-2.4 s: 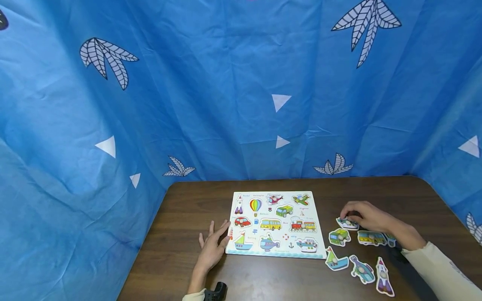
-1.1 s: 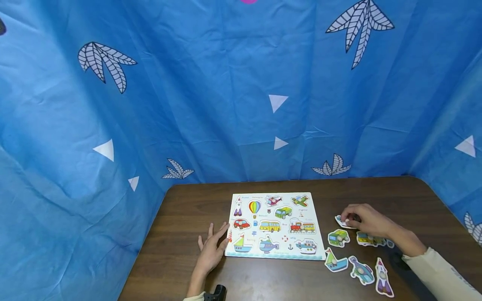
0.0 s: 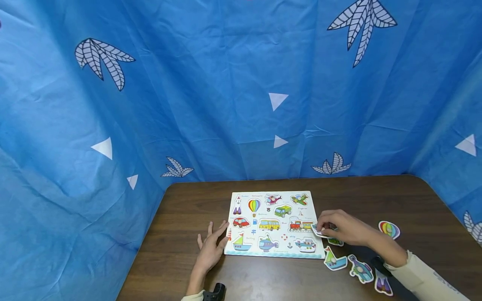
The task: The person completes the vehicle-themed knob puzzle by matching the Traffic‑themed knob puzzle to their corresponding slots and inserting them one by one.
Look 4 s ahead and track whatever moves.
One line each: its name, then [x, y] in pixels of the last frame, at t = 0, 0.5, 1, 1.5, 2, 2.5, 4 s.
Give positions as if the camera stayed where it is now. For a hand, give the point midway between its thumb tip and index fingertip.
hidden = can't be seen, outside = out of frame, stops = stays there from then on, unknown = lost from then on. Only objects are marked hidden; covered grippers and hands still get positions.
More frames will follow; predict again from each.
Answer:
ship puzzle piece: [322, 231] [311, 243] [306, 247] stops
right hand: [321, 236] [309, 247] [305, 251] [303, 252] [303, 252] [302, 252] [360, 238]

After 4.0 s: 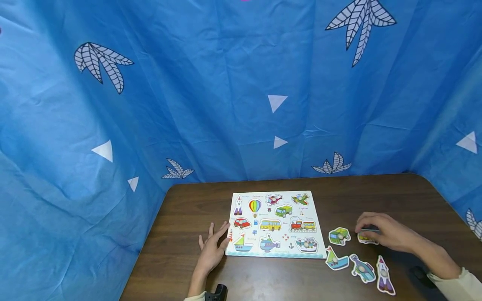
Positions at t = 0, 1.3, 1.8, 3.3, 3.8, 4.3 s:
yellow bus puzzle piece: [370, 237] [367, 234] [346, 227] [296, 224] [279, 226] [271, 224]
right hand: [361, 237] [365, 238] [346, 233] [291, 228] [274, 230] [267, 230]

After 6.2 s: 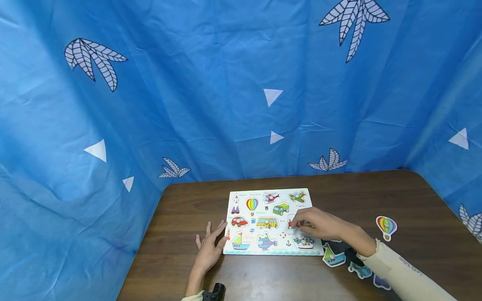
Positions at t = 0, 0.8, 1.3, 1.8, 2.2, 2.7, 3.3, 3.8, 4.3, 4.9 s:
blue submarine puzzle piece: [360, 268] [360, 268] [360, 264] [360, 265] [360, 265] [350, 252] [322, 235] [298, 231] [278, 237] [267, 241]
right hand: [296, 232] [355, 252] [360, 266] [359, 273] [358, 272] [347, 256] [321, 239] [296, 235] [278, 239] [265, 245]

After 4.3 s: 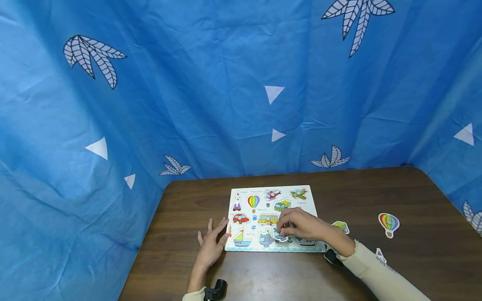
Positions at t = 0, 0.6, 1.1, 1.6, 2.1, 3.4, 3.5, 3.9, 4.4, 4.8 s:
blue submarine puzzle piece: [279, 234] [268, 238] stops
right hand: [279, 237] [266, 242] [264, 240] [264, 242] [264, 242] [308, 237] [314, 241] [330, 254] [335, 258] [332, 260]

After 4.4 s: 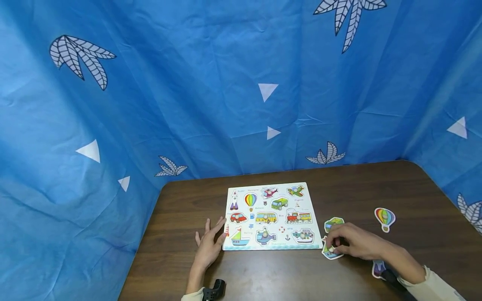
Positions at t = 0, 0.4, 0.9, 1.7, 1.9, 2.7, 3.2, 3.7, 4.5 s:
sailboat puzzle piece: [331, 250] [331, 251] [331, 248] [309, 237] [303, 236] [271, 237] [252, 240] [239, 240] [237, 238]
right hand: [332, 255] [329, 257] [329, 255] [307, 243] [300, 242] [269, 243] [248, 246] [237, 245] [233, 243]

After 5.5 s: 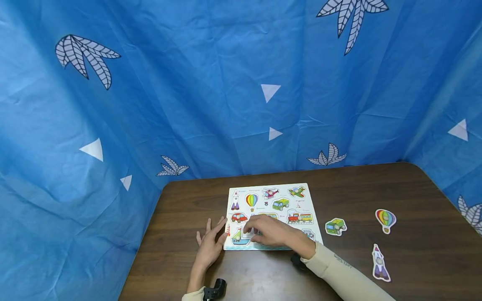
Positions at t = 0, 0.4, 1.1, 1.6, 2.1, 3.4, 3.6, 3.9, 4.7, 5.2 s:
green truck puzzle piece: [336, 227] [336, 227] [335, 226] [334, 226] [334, 227] [332, 223] [327, 219] [316, 213] [294, 205] [281, 206]
right hand: [247, 239] [270, 234] [315, 227] [329, 230] [332, 232] [331, 227] [326, 222] [316, 216] [290, 207] [280, 207]

